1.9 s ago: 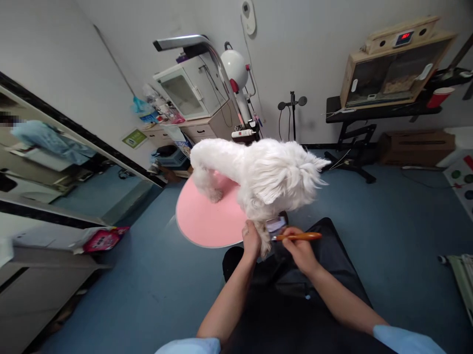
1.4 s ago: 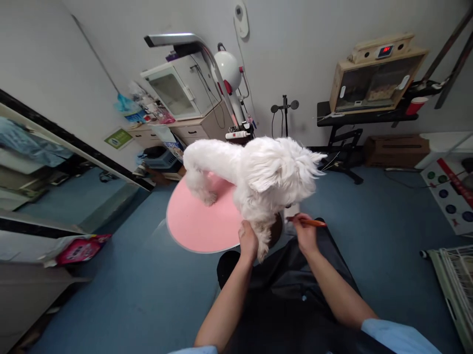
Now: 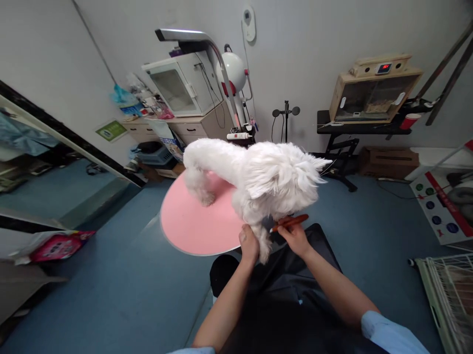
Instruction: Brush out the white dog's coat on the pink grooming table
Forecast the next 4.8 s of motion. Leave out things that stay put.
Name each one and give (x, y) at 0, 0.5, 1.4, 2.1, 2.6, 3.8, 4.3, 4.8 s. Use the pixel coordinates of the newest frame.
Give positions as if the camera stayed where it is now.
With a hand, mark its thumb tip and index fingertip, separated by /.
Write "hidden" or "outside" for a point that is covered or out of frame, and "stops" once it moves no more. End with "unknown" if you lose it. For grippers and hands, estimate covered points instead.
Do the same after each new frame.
slicker brush with orange wooden handle: (285, 224) (291, 219) (285, 227) (290, 228) (296, 231) (290, 229) (285, 224) (287, 222)

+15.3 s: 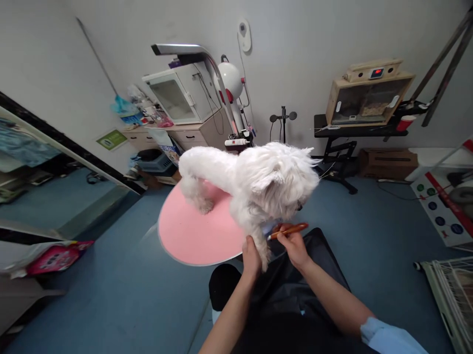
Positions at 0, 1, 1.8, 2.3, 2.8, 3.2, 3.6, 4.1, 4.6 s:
slicker brush with orange wooden handle: (283, 232) (283, 244) (285, 242) (284, 233) (282, 228) (281, 235) (288, 224) (291, 233) (292, 237)
right hand: (280, 236)/(284, 235) (282, 241)/(287, 240) (285, 239)/(289, 238) (282, 236)/(285, 234) (279, 233)/(281, 231) (283, 236)/(285, 234) (277, 228)/(278, 226) (283, 232)/(287, 231) (285, 233)/(290, 233)

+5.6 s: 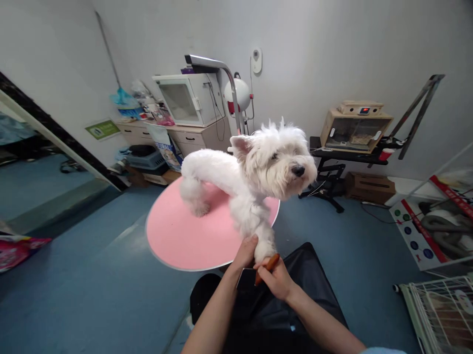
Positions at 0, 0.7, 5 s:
slicker brush with orange wooden handle: (266, 270) (269, 282) (281, 273)
right hand: (259, 271)/(254, 276) (266, 269)/(264, 276) (271, 257)/(277, 266)

